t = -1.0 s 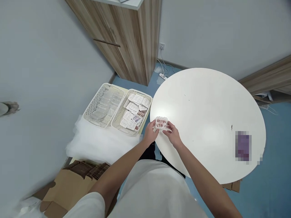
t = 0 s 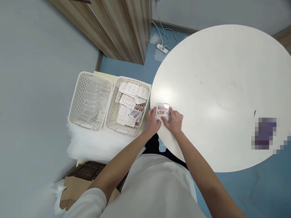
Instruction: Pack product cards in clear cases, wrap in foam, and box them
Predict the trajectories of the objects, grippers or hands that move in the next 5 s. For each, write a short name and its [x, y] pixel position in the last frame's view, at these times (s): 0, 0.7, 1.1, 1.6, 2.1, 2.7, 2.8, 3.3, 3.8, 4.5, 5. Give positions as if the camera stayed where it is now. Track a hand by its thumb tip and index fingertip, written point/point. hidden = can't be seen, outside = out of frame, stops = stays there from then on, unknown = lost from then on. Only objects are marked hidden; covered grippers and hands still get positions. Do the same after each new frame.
white foam wrapping sheet: hidden hidden hidden hidden hidden hidden hidden [107, 147] [109, 150] [136, 173] [167, 163]
left hand: [158, 120]/[156, 107] [160, 120]/[155, 107] [163, 132]/[156, 118] [162, 182]/[157, 162] [139, 201]/[137, 182] [125, 184]/[124, 173] [124, 177]/[122, 166] [122, 166]/[120, 157] [114, 164]/[112, 154] [135, 209]/[136, 188] [170, 191]/[166, 177]
right hand: [163, 118]/[169, 107] [164, 118]/[170, 106] [171, 126]/[177, 112] [175, 161]/[170, 148] unknown

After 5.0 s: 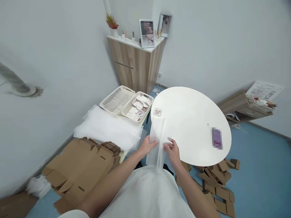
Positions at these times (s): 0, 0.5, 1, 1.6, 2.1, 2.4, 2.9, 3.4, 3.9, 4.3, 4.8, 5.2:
clear plastic case with nail card: [158, 112] [158, 112] [158, 112] [158, 112] [158, 112] [158, 112] [158, 113] [173, 122] [187, 140] [184, 142] stops
white foam wrapping sheet: [157, 142] [178, 140] [175, 139] [175, 139] [174, 138] [174, 138] [174, 138] [174, 138] [174, 138] [174, 138] [176, 139] [176, 141]
left hand: [158, 141]/[156, 138] [174, 140]/[169, 133] [176, 137]/[170, 132] [176, 142]/[178, 137] [171, 136]/[172, 129] [159, 120]/[155, 112] [155, 121]/[154, 114] [168, 129]/[169, 122] [181, 146]/[183, 139] [179, 149]/[181, 143] stops
right hand: [166, 144]/[168, 139] [199, 142]/[201, 141] [194, 146]/[191, 143] [191, 151]/[189, 144] [187, 145]/[186, 140] [170, 128]/[170, 124] [158, 120]/[160, 115] [175, 132]/[175, 125] [192, 150]/[188, 143] [189, 153]/[186, 146] [188, 150]/[191, 147] [187, 146]/[189, 146]

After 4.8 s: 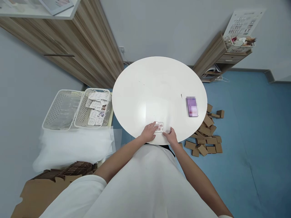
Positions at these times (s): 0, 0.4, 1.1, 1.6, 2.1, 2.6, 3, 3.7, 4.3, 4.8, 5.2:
clear plastic case with nail card: [159, 127] [158, 127] [159, 130] [156, 134] hidden hidden hidden hidden hidden hidden hidden
white foam wrapping sheet: [157, 121] [158, 123] [158, 123] [156, 124] [156, 120] [154, 122] [156, 122] [156, 121] [153, 120] [153, 118] [148, 121]
left hand: [154, 136]/[158, 128] [154, 138]/[158, 128] [152, 135]/[158, 131] [154, 137]/[156, 134] [152, 125]/[153, 127] [154, 133]/[158, 126] [152, 131]/[159, 126] [152, 131]/[158, 127] [151, 133]/[156, 124] [149, 135]/[152, 127] [142, 130]/[136, 124]
right hand: [163, 133]/[167, 128] [161, 130]/[165, 128] [164, 133]/[171, 127] [163, 138]/[158, 134] [162, 125]/[161, 123] [161, 122]/[159, 122] [166, 124]/[166, 119] [165, 125]/[166, 124] [156, 134]/[155, 130] [160, 130]/[158, 123] [152, 133]/[152, 126]

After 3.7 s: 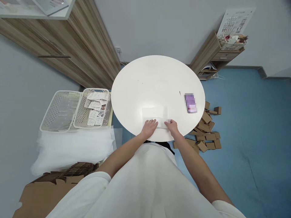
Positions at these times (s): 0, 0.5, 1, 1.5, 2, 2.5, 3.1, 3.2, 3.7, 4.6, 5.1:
white foam wrapping sheet: [156, 119] [152, 119] [152, 117] [147, 120] [151, 119] [151, 120] [151, 120] [151, 120] [152, 124] [152, 118] [152, 118]
left hand: [152, 128]/[158, 124] [152, 130]/[156, 121] [150, 132]/[152, 124] [142, 127]/[136, 122] [148, 127]/[147, 127] [151, 135]/[154, 130] [149, 131]/[152, 124] [149, 131]/[152, 124] [149, 137]/[152, 126] [148, 119]/[147, 118] [146, 121]/[142, 119]
right hand: [165, 122]/[166, 121] [157, 130]/[156, 126] [160, 127]/[159, 120] [153, 130]/[152, 124] [152, 130]/[152, 124] [154, 125]/[155, 123] [153, 131]/[151, 125] [153, 132]/[151, 125] [156, 136]/[152, 128] [157, 120]/[156, 117] [159, 123]/[159, 118]

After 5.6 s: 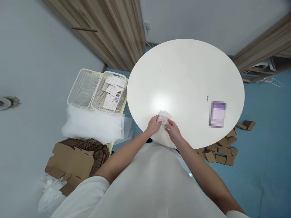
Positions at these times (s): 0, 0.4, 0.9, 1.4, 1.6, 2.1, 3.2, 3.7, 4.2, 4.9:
clear plastic case with nail card: [164, 118] [146, 103] [136, 92] [136, 92] [136, 92] [136, 92] hidden hidden hidden hidden
white foam wrapping sheet: [164, 117] [146, 103] [137, 92] stops
brown cardboard box blank: [70, 163] [70, 163] [70, 163] [70, 163] [70, 163] [70, 163] [70, 163] [70, 163] [70, 165] [61, 172]
left hand: [161, 121]/[159, 115] [143, 111]/[142, 103] [133, 101]/[133, 92] [135, 103]/[131, 92] [137, 107]/[131, 97] [140, 129]/[139, 121] [95, 155]/[94, 149] [90, 157]/[88, 152] [84, 152]/[87, 152] [65, 186]/[52, 188]
right hand: [166, 124]/[167, 119] [147, 108]/[150, 104] [135, 98]/[140, 92] [136, 99]/[142, 94] [139, 106]/[145, 100] [152, 135]/[150, 126] [102, 152]/[101, 145] [90, 154]/[83, 150] [88, 157]/[86, 157] [64, 163]/[64, 156]

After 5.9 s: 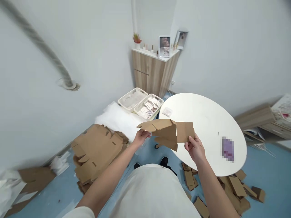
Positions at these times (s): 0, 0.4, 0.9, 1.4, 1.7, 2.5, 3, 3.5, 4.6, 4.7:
brown cardboard box blank: [166, 131] [195, 131] [195, 134] [195, 131] [195, 131] [192, 131] [191, 132] [187, 132] stops
left hand: [149, 131]/[149, 130] [180, 130]/[172, 121] [178, 137]/[176, 132] [187, 143]/[185, 134] [186, 146]/[188, 142] [184, 140]/[190, 128] [181, 138]/[190, 131] [173, 133]/[172, 125] [173, 133]/[174, 131] [176, 134]/[176, 129]
right hand: [189, 136]/[188, 133] [210, 144]/[212, 147] [211, 149]/[210, 148] [210, 142]/[214, 140] [207, 129]/[207, 128] [203, 133]/[202, 136] [192, 146]/[196, 133] [187, 149]/[192, 135] [183, 151]/[189, 135] [183, 151]/[189, 135]

